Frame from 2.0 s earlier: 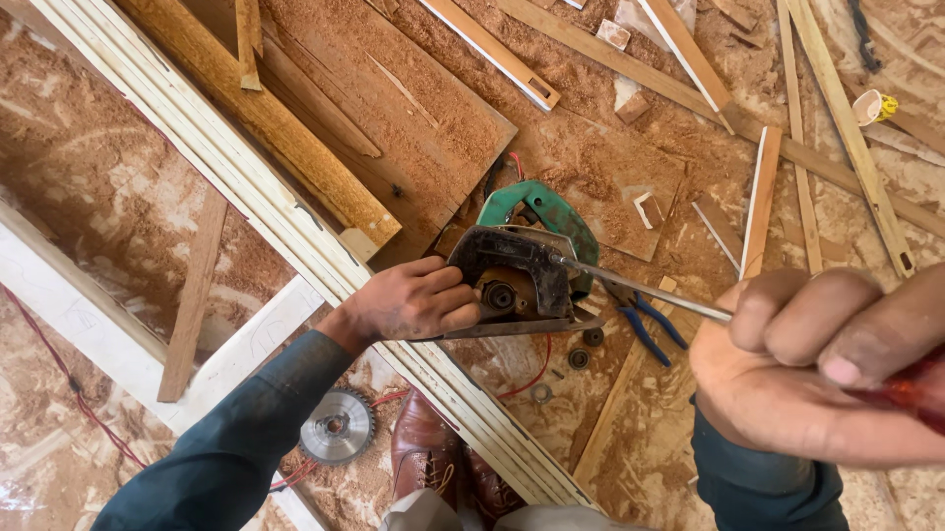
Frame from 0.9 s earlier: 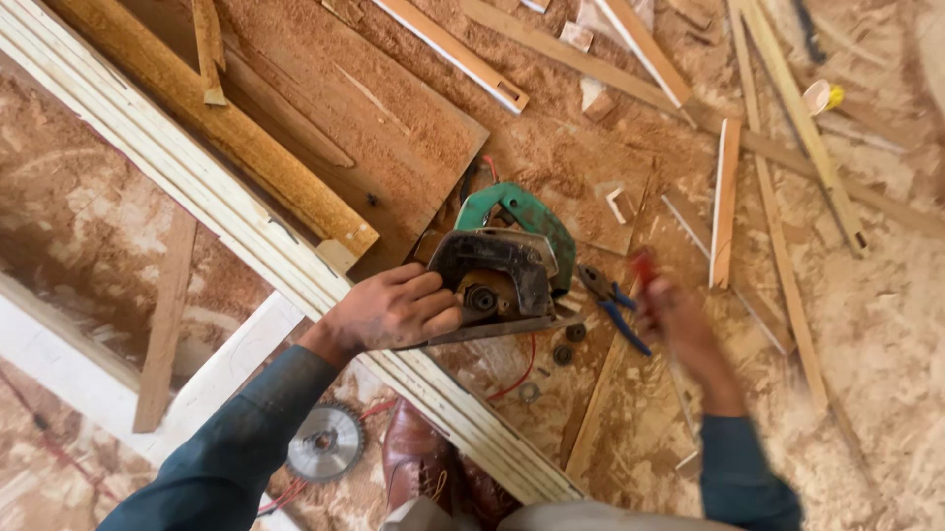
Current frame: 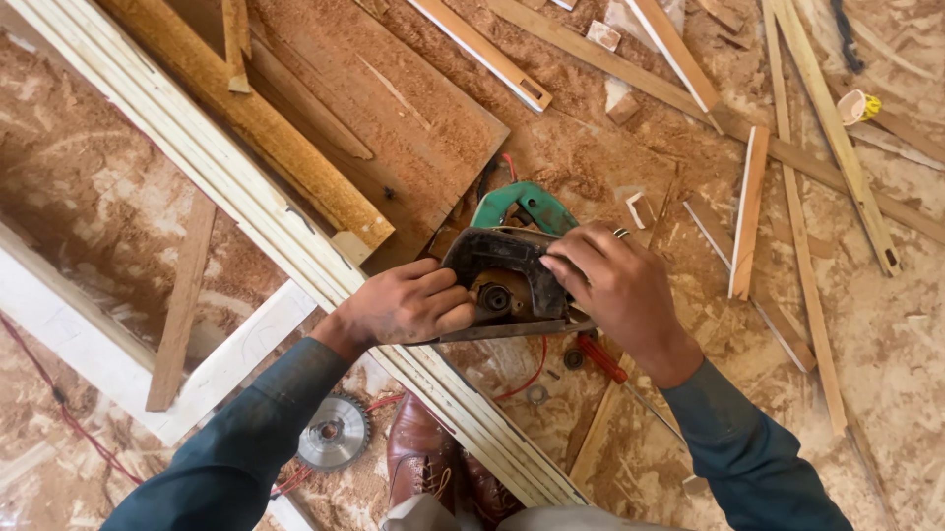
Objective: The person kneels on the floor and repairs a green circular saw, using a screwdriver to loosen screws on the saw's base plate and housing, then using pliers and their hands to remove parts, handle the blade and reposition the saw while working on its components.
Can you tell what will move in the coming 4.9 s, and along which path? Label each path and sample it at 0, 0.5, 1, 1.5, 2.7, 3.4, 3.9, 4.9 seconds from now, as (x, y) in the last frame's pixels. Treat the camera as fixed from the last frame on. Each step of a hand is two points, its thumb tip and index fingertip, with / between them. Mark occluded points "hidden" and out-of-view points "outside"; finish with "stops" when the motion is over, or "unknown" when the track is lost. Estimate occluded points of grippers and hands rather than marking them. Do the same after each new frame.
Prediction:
right hand: (548, 267)/(557, 254) (556, 263)/(544, 249) (542, 266)/(552, 244) (548, 266)/(555, 251) (560, 262)/(550, 241) (561, 261)/(551, 235) (566, 257)/(548, 233) (549, 267)/(561, 246)

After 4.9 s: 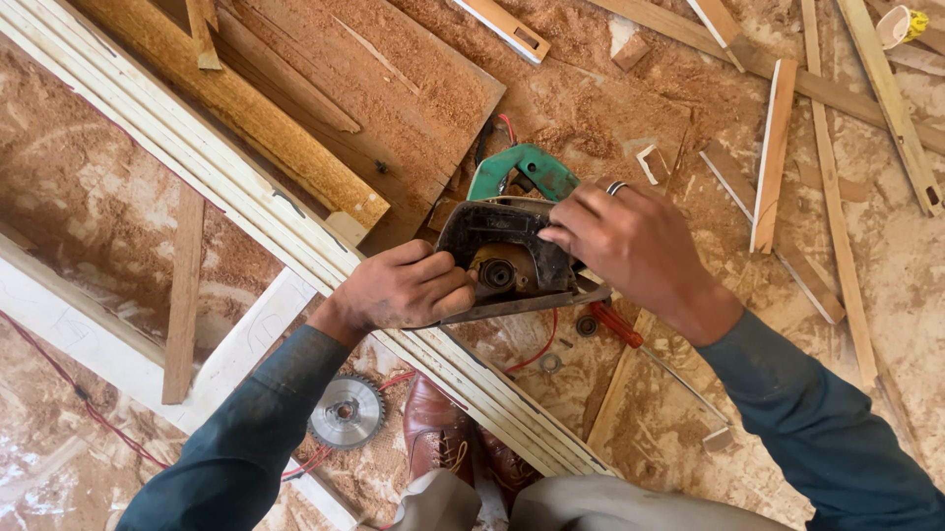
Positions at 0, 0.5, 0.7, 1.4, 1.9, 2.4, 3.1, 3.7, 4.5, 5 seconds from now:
black inner guard cover: (508, 227) (506, 222) (507, 221) (513, 224) (521, 230) (522, 232) (541, 224) (761, 395) (702, 364) (696, 309)
left hand: (457, 287)/(458, 288) (455, 281)/(456, 282) (456, 281)/(455, 283) (462, 287)/(460, 287) (467, 291)/(464, 295) (469, 296)/(466, 297) (481, 294)/(486, 291) (711, 451)/(686, 443) (668, 387)/(676, 389) (666, 338)/(667, 334)
right hand: (552, 241)/(564, 217) (551, 249)/(550, 207) (555, 231)/(547, 223) (555, 229)/(549, 212) (565, 227)/(563, 211) (571, 230)/(567, 217) (600, 222)/(597, 213) (832, 418)/(833, 410) (745, 376)/(740, 368) (739, 319)/(736, 310)

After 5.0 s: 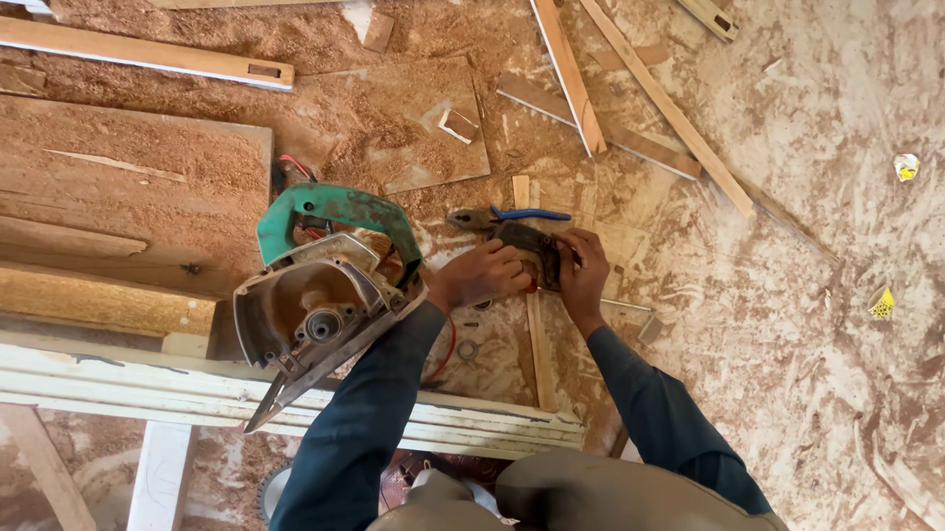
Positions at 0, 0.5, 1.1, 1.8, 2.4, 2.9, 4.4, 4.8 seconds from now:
black inner guard cover: (530, 242) (530, 212) (536, 222) (543, 223) (542, 209) stops
metal spindle and bearing assembly: (322, 326) (322, 326) (322, 326) (322, 326) (322, 326) (322, 326) (343, 284) (299, 289)
left hand: (517, 283)/(515, 280) (523, 247)/(523, 244) (521, 259)/(513, 261) (518, 253)/(514, 252) (515, 285)/(526, 261) (535, 340)/(534, 301) (261, 280)/(276, 265) (226, 320)/(203, 268)
right hand: (562, 235)/(556, 228) (575, 197)/(568, 191) (584, 217)/(579, 212) (591, 217)/(591, 211) (595, 240)/(591, 238) (571, 285)/(547, 290) (552, 227)/(554, 221) (543, 227)/(544, 222)

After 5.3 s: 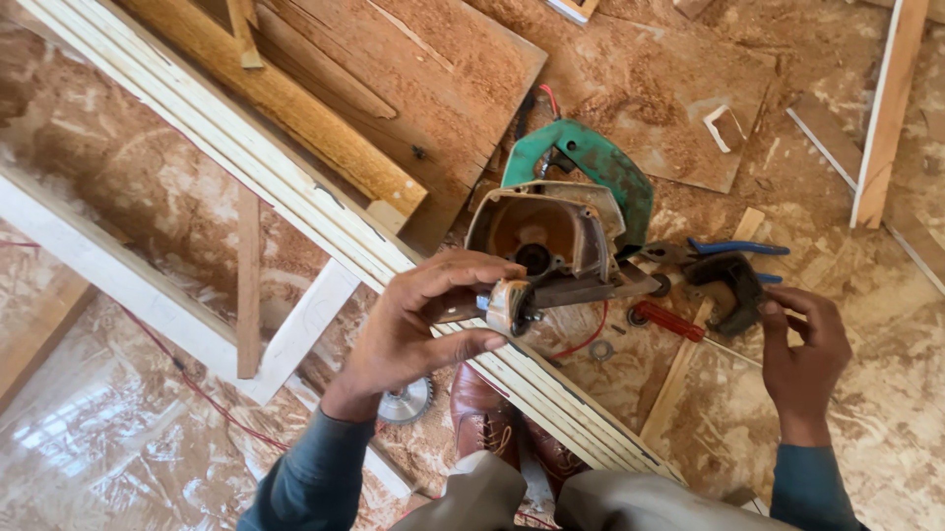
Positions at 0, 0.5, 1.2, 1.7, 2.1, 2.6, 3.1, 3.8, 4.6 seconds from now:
green circular saw: (558, 221) (558, 221) (532, 170) (518, 169) (516, 165) (511, 156) (510, 155) (511, 163) (497, 175)
metal spindle and bearing assembly: (505, 305) (488, 365) (419, 357) (435, 329) (438, 334) (439, 336) (440, 338) (448, 339) (460, 357)
left hand: (498, 348)/(507, 275) (460, 399)/(472, 329) (376, 346)/(391, 293) (378, 316)/(397, 275) (387, 319)/(403, 276) (387, 320)/(402, 277) (388, 326)/(402, 280) (385, 335)/(399, 287) (387, 367)/(375, 314)
right hand: (772, 301)/(774, 300) (673, 342)/(676, 297) (546, 239)/(508, 192) (525, 232)/(493, 193) (510, 240)/(489, 190) (482, 251)/(488, 183) (490, 242)/(492, 184) (499, 261)/(502, 199) (498, 285)/(495, 210)

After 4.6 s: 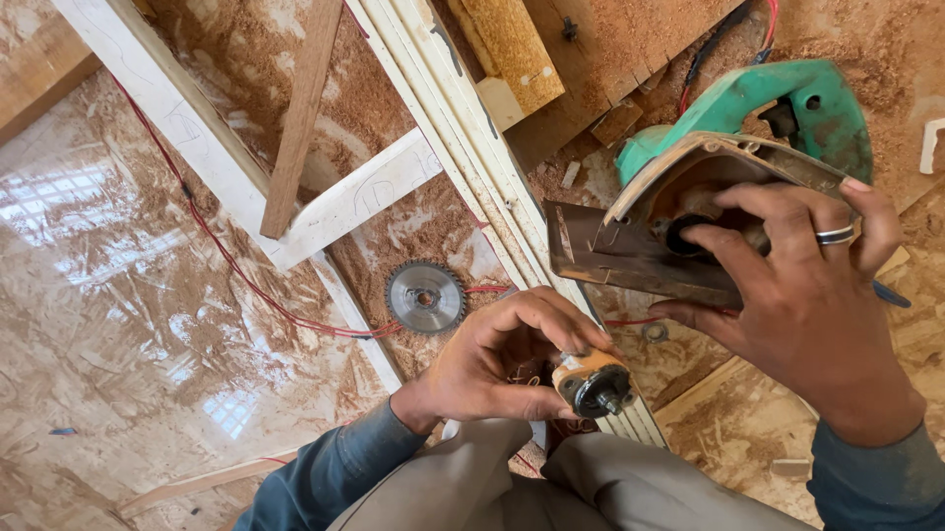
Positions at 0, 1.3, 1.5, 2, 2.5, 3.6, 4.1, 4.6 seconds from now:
green circular saw: (721, 192) (758, 242) (764, 242) (811, 249) (858, 258) (914, 272) (917, 275) (906, 344)
metal spindle and bearing assembly: (594, 383) (618, 449) (619, 454) (654, 467) (842, 351) (856, 333) (852, 332) (852, 395)
left hand: (562, 413)/(570, 349) (586, 471)/(607, 387) (588, 478)/(609, 396) (629, 498)/(647, 413) (774, 389)/(858, 334) (804, 326)/(866, 320) (814, 313)/(854, 320) (818, 387)/(833, 381)
right hand: (669, 324)/(707, 239) (740, 380)/(801, 351) (769, 377)/(825, 370) (889, 404)/(876, 343) (884, 413)/(883, 366) (920, 437)/(919, 394) (915, 440)/(928, 400) (891, 493)/(927, 470)

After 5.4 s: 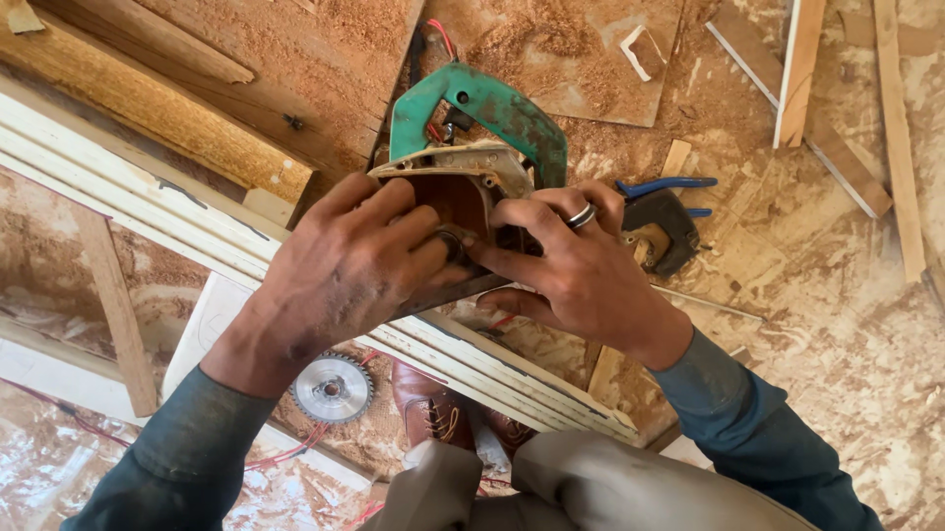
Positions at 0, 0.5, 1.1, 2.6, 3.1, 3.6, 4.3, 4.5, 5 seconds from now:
green circular saw: (465, 189) (447, 178) (450, 201) (441, 213) (444, 217) (448, 211) (384, 176) (381, 168) (362, 174)
metal spindle and bearing assembly: (453, 245) (438, 235) (428, 255) (418, 266) (423, 271) (426, 263) (371, 232) (370, 225) (353, 229)
blue-handled pliers: (638, 192) (638, 192) (638, 192) (630, 201) (652, 202) (688, 223) (480, 215) (539, 202) (554, 217)
left hand: (448, 267)/(424, 255) (421, 247)/(415, 247) (394, 263)/(405, 238) (416, 294)/(406, 249) (414, 301)/(411, 251) (421, 295)/(413, 241) (373, 255)/(357, 219) (365, 238)/(350, 212) (349, 240)/(335, 216)
right hand: (483, 309)/(478, 253) (465, 303)/(465, 245) (594, 281)/(603, 247) (687, 239)/(681, 181) (694, 217)/(707, 193) (681, 259)/(721, 222) (590, 219)/(580, 161) (622, 202)/(632, 166) (626, 213)/(609, 190)

